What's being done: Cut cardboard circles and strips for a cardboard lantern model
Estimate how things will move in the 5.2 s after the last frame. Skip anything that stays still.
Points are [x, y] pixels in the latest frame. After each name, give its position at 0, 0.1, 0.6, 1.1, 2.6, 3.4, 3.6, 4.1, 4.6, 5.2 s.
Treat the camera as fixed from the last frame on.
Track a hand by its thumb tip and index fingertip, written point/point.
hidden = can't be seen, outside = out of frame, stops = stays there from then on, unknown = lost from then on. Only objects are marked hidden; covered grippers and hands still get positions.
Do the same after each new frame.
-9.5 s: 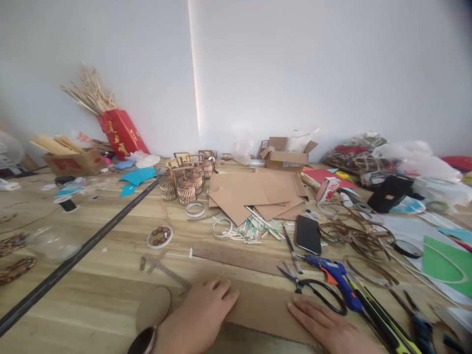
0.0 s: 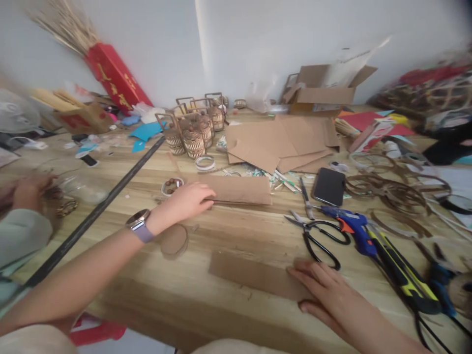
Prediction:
narrow cardboard strip: [236, 197] [232, 197] [234, 196] [276, 253] [259, 263] stops
medium-width cardboard strip: [260, 275] [257, 267] [254, 254] [263, 273] stops
left hand: [212, 201]/[216, 198] [199, 197]/[202, 194] [204, 199]/[210, 190] [229, 247]/[237, 233] [210, 264]/[221, 259] [207, 261]/[219, 257] [207, 260]/[220, 257] [210, 261]/[228, 257] stops
right hand: [300, 299]/[284, 272] [294, 286]/[281, 265] [290, 278]/[278, 254] [335, 302]/[322, 271] [318, 275]/[313, 275] [319, 271]/[313, 273] [320, 271]/[312, 272] [320, 270]/[310, 270] [317, 272]/[308, 270] [316, 274]/[307, 270]

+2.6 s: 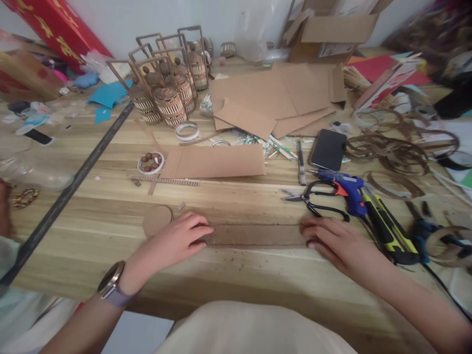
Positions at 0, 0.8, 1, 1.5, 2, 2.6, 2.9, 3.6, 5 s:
left hand: [201, 240]/[212, 234] [198, 237]/[210, 232] [198, 236]/[212, 232] [201, 237]/[219, 231] [203, 238]/[219, 230] [200, 238]/[219, 231] [200, 237]/[219, 232] [199, 236]/[221, 232] [210, 229]/[247, 239]
right hand: [309, 241]/[304, 240] [310, 236]/[304, 238] [311, 236]/[303, 237] [311, 235]/[301, 236] [309, 237]/[299, 236] [308, 239]/[299, 236] [310, 239]/[299, 238] [322, 239]/[298, 235] [319, 239]/[297, 231]

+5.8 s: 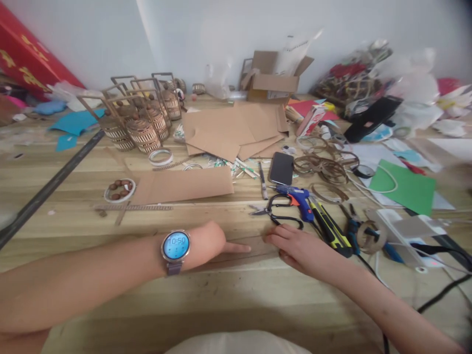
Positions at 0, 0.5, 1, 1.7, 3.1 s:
black and clear pen: [263, 180] [263, 182] [288, 194] [278, 245] [279, 248]
left hand: [209, 248]/[241, 252] [204, 250]/[241, 252] [208, 241]/[240, 249] [203, 238]/[247, 251] [207, 239]/[248, 249]
right hand: [286, 250]/[265, 245] [265, 177]/[263, 181] [277, 189]/[272, 190] [271, 248]/[268, 254] [276, 247]/[270, 258]

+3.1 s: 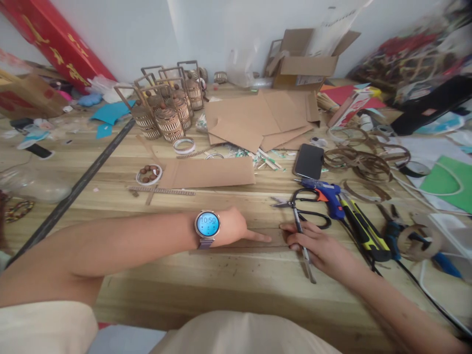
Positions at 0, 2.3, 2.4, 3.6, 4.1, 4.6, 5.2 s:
black and clear pen: [302, 242] [345, 266] [382, 272] [349, 270] [306, 266] [287, 277] [218, 274]
right hand: [298, 241]/[292, 251] [306, 253]/[304, 255] [336, 255]/[336, 257] [307, 256]/[305, 261] [299, 255]/[278, 243] [262, 263]/[248, 254] [200, 262]/[188, 260]

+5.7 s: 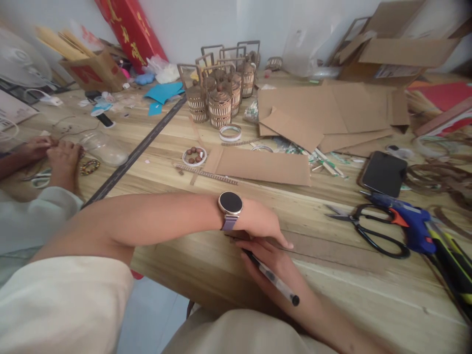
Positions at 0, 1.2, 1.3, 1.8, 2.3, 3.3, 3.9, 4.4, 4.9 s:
narrow cardboard strip: [302, 245] [308, 247] [307, 246] [305, 247] [305, 245] [301, 245] [294, 240] [272, 215] [286, 238]
medium-width cardboard strip: [302, 259] [302, 259] [302, 259] [302, 259] [302, 259] [302, 259] [302, 259] [291, 245] [286, 253]
black and clear pen: [266, 272] [280, 298] [283, 302] [279, 303] [268, 286] hidden [369, 277] [359, 246] [372, 278]
left hand: [299, 252]/[262, 244] [280, 250]/[278, 256] [275, 248]/[282, 256] [280, 246]/[274, 249] [270, 230]/[291, 246] [262, 228]/[288, 244] [257, 236]/[280, 230] [256, 248]/[257, 247] [243, 234]/[255, 232]
right hand: [247, 252]/[234, 247] [257, 264]/[236, 251] [258, 269]/[237, 256] [257, 271]/[238, 261] [250, 257]/[237, 253] unknown

